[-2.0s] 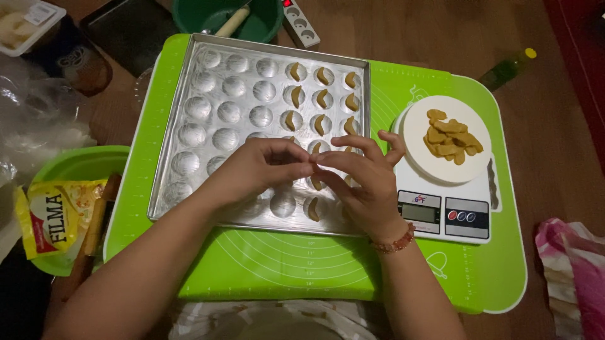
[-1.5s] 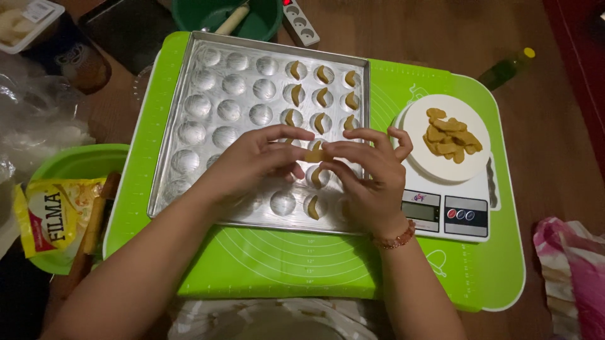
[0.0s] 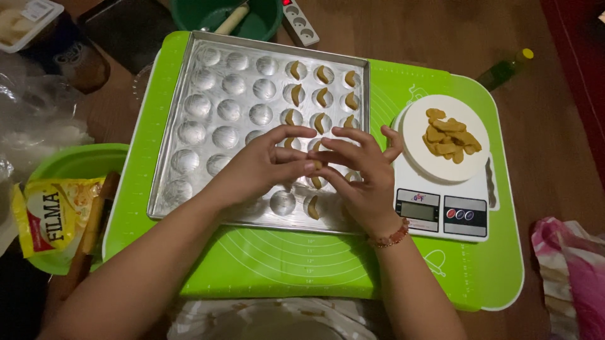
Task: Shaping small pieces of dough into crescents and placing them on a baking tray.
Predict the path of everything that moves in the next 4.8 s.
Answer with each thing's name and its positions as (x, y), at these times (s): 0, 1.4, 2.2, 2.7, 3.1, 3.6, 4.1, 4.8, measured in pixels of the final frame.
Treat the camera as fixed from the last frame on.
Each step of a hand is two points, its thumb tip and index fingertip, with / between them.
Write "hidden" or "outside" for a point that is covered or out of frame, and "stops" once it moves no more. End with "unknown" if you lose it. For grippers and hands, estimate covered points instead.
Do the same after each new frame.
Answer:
small tan dough piece: (317, 163) (323, 168) (323, 167) (321, 159) (323, 155) (324, 155) (324, 176) (320, 182)
left hand: (310, 165)/(314, 136) (310, 150)/(320, 130) (316, 165)/(306, 118) (299, 136)/(313, 119) (312, 155)/(304, 116) (311, 152)/(309, 118) (298, 137)/(317, 123) (298, 137)/(324, 132)
right hand: (315, 170)/(324, 142) (307, 181)/(358, 112) (307, 196)/(366, 117) (327, 164)/(377, 111) (326, 163)/(370, 113) (318, 176)/(401, 106) (310, 188)/(363, 109) (308, 199)/(360, 116)

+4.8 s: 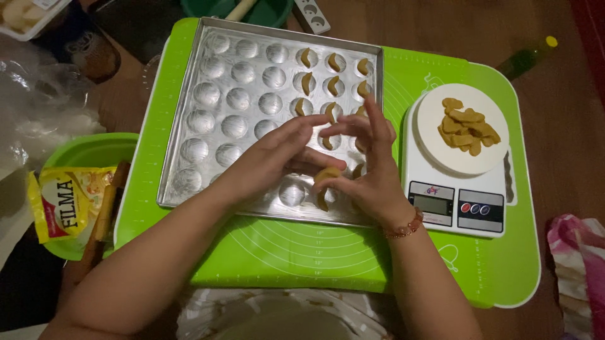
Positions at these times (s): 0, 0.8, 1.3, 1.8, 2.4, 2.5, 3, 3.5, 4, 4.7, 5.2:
small tan dough piece: (327, 174) (321, 138) (318, 144) (301, 188) (291, 190) stops
left hand: (305, 127)/(332, 123) (313, 149)/(316, 135) (311, 153)/(313, 142) (302, 192)/(295, 187) (291, 179)/(287, 181) (288, 179)/(287, 176) (301, 191)/(295, 184) (283, 175)/(282, 168) (260, 129)/(261, 118) (278, 115)/(279, 100) (284, 116)/(286, 105)
right hand: (314, 191)/(369, 105) (316, 182)/(354, 132) (342, 165)/(359, 136) (364, 137)/(374, 121) (364, 135)/(372, 127) (365, 133)/(372, 124) (365, 135)/(370, 126) (365, 134)/(371, 127) (467, 113)/(479, 103) (497, 131)/(496, 117) (463, 118)/(463, 110)

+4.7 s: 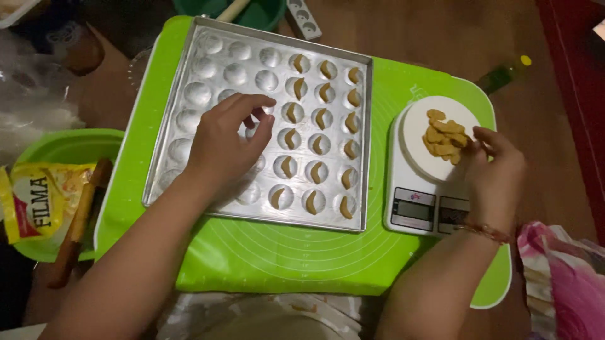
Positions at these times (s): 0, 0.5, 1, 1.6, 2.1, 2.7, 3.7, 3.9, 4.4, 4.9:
small tan dough piece: hidden hidden (441, 136) (303, 150) (188, 92) (150, 108) (281, 135) (310, 141) (321, 166) (324, 156)
left hand: (270, 122)/(271, 107) (276, 123)/(278, 112) (278, 124)/(281, 112) (299, 149)/(308, 142) (173, 73)/(183, 69) (164, 122)/(153, 121) (325, 205)/(324, 202) (317, 145)/(312, 116) (313, 168)/(313, 112) (318, 155)/(326, 156)
right hand: (478, 146)/(478, 133) (447, 132)/(448, 124) (444, 137)/(445, 120) (314, 155)/(315, 124) (358, 142)/(369, 138) (361, 133)/(372, 136) (342, 57)/(343, 35) (349, 121)/(351, 101) (330, 173)/(321, 149) (323, 166)/(331, 135)

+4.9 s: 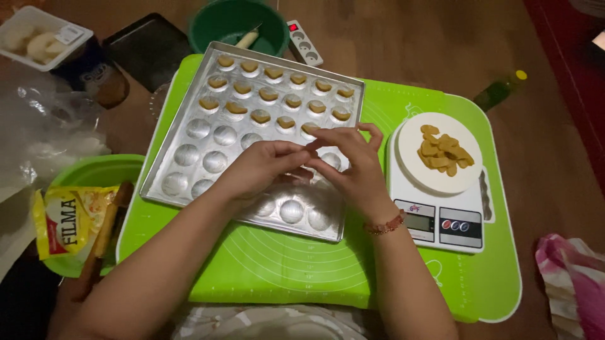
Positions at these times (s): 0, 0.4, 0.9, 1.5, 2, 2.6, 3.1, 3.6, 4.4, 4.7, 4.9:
small tan dough piece: (310, 156) (310, 154) (317, 153) (323, 160) (322, 161) (324, 164) (318, 153) stops
left hand: (305, 156)/(314, 157) (304, 152)/(313, 157) (306, 155)/(319, 158) (308, 155)/(322, 166) (311, 160)/(325, 161) (312, 162)/(325, 169) (304, 150)/(318, 155) stops
right hand: (309, 165)/(312, 135) (305, 167)/(325, 116) (306, 167)/(331, 111) (305, 166)/(322, 116) (302, 177)/(323, 114) (307, 171)/(319, 119) (307, 164)/(330, 111) (312, 160)/(330, 117) (314, 156)/(327, 119) stops

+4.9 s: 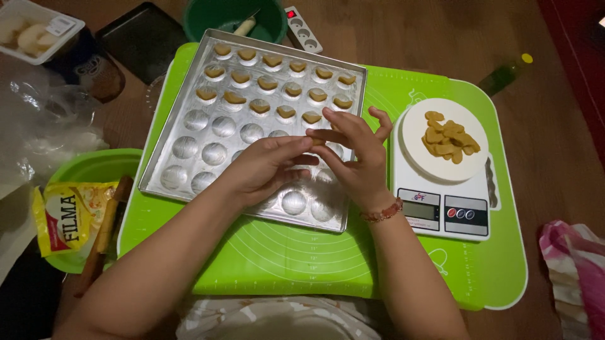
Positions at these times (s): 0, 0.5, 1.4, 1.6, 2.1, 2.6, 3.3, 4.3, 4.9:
small tan dough piece: (318, 142) (318, 140) (316, 140) (317, 140) (315, 146) (336, 150) (337, 157) (337, 151) (337, 151)
left hand: (305, 141)/(319, 147) (304, 139)/(320, 146) (304, 138)/(313, 135) (311, 146)/(314, 138) (311, 139)/(311, 135) (332, 153)/(331, 149) (333, 158)/(331, 150) (336, 156)/(337, 152) (313, 165)/(317, 158)
right hand: (313, 147)/(325, 110) (315, 147)/(327, 111) (322, 142)/(343, 102) (323, 145)/(339, 103) (421, 101)/(447, 72) (354, 135)/(352, 115) (355, 138)/(356, 119) (422, 123)/(425, 113) (418, 123)/(420, 118)

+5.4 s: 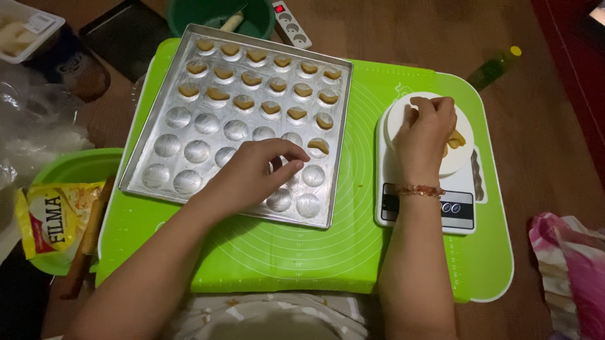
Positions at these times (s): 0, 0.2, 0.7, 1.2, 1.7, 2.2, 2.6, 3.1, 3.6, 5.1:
small tan dough piece: (418, 111) (419, 111) (363, 126) (301, 143) (298, 144) (300, 143) (300, 148) (297, 144) (300, 145) (311, 153)
left hand: (301, 167)/(305, 160) (304, 171)/(307, 165) (306, 170)/(310, 161) (298, 152)/(296, 142) (288, 143)/(296, 136) (294, 145)/(299, 147) (296, 150)/(297, 153) (293, 144)/(298, 146) (299, 148)/(305, 155) (306, 155)/(312, 156)
right hand: (410, 111)/(410, 102) (412, 111)/(413, 98) (403, 104)/(413, 85) (307, 143)/(310, 119) (297, 155)/(301, 119) (297, 153)/(304, 115) (300, 155)/(306, 119) (296, 155)/(306, 114) (299, 155)/(310, 113) (297, 159)/(310, 103)

